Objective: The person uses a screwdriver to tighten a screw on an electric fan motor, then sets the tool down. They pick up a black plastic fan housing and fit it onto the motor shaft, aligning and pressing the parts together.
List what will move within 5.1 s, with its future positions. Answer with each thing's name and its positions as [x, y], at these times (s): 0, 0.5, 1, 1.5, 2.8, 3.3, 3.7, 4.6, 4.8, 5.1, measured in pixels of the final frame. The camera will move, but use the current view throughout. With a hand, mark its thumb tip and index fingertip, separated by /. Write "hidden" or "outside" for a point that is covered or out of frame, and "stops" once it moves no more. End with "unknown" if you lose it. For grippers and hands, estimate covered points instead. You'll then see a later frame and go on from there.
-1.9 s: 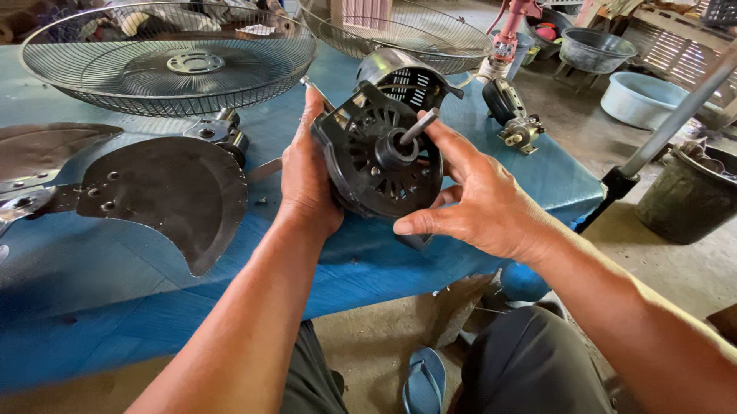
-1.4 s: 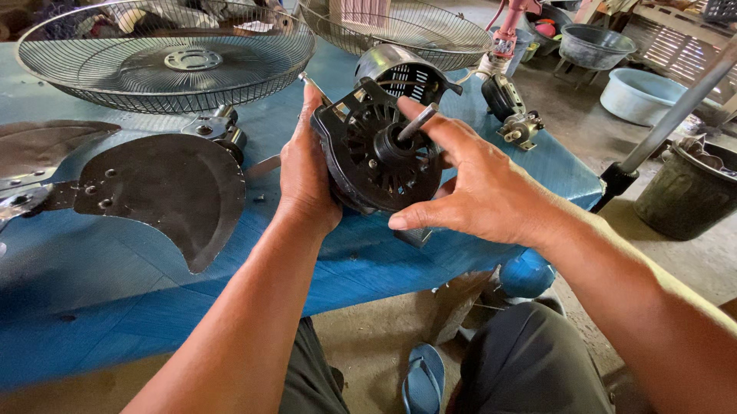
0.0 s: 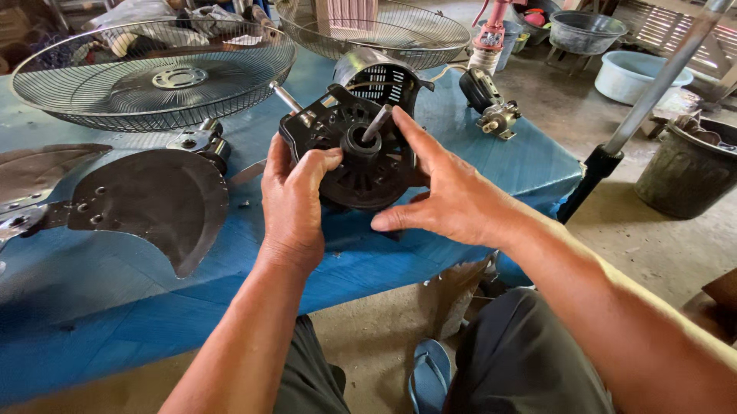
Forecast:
electric fan motor with black plastic cover: [352, 149] [345, 149] [336, 142] [345, 139] [340, 138] [340, 137] [342, 135] [336, 139] stops
left hand: [328, 155]/[321, 129] [311, 130]/[312, 124] [299, 105]/[312, 109] [310, 96]/[316, 105] [313, 94]/[329, 113] [312, 96]/[324, 113] [313, 93]/[328, 108] [316, 100]/[338, 111] [313, 98]/[336, 110] [292, 76]/[337, 113]
right hand: [376, 229]/[400, 103] [404, 188]/[389, 100] [389, 176]/[389, 91] [378, 182]/[400, 96] [377, 180]/[395, 94] [379, 180]/[396, 94] [373, 173]/[396, 92] [345, 172]/[335, 84] [341, 168]/[332, 92] [340, 173]/[338, 91]

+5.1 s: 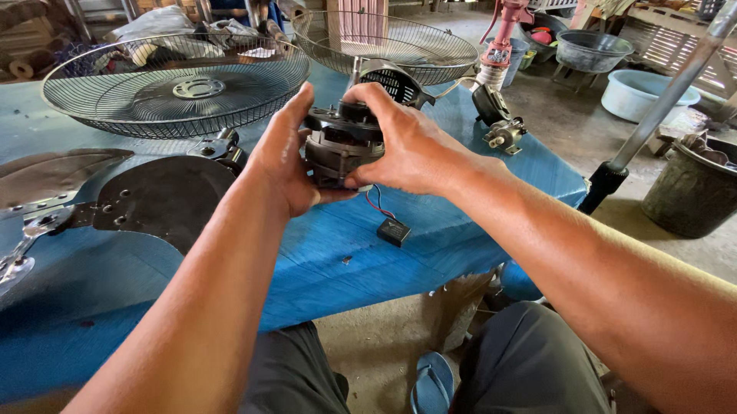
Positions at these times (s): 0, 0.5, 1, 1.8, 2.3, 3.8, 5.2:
electric fan motor with black plastic cover: [344, 145] [362, 146] [394, 154] [389, 150] [389, 150] [380, 153] [405, 157]
left hand: [304, 85]/[346, 121] [317, 150]/[336, 137] [353, 145]/[358, 143] [352, 138]/[369, 160] [363, 143]/[371, 157] [374, 182]/[356, 138] [367, 146]/[375, 143]
right hand: [347, 179]/[348, 100] [363, 144]/[381, 100] [409, 134]/[412, 123] [428, 102]/[393, 120] [425, 99]/[395, 114] [421, 141]/[422, 130] [453, 152]/[447, 140]

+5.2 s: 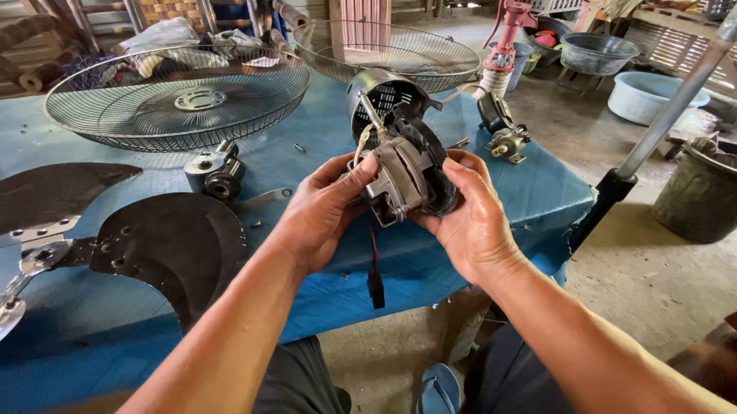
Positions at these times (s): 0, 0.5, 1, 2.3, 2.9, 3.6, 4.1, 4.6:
left hand: [367, 161]/[376, 157] [360, 143]/[385, 151] [357, 150]/[381, 149] [355, 162]/[378, 150] [368, 181]/[379, 151] [357, 158]/[380, 151] [363, 162]/[380, 145] [364, 171]/[377, 149]
right hand: [454, 166]/[447, 153] [462, 164]/[458, 154] [464, 161]/[458, 154] [468, 150]/[434, 147] stops

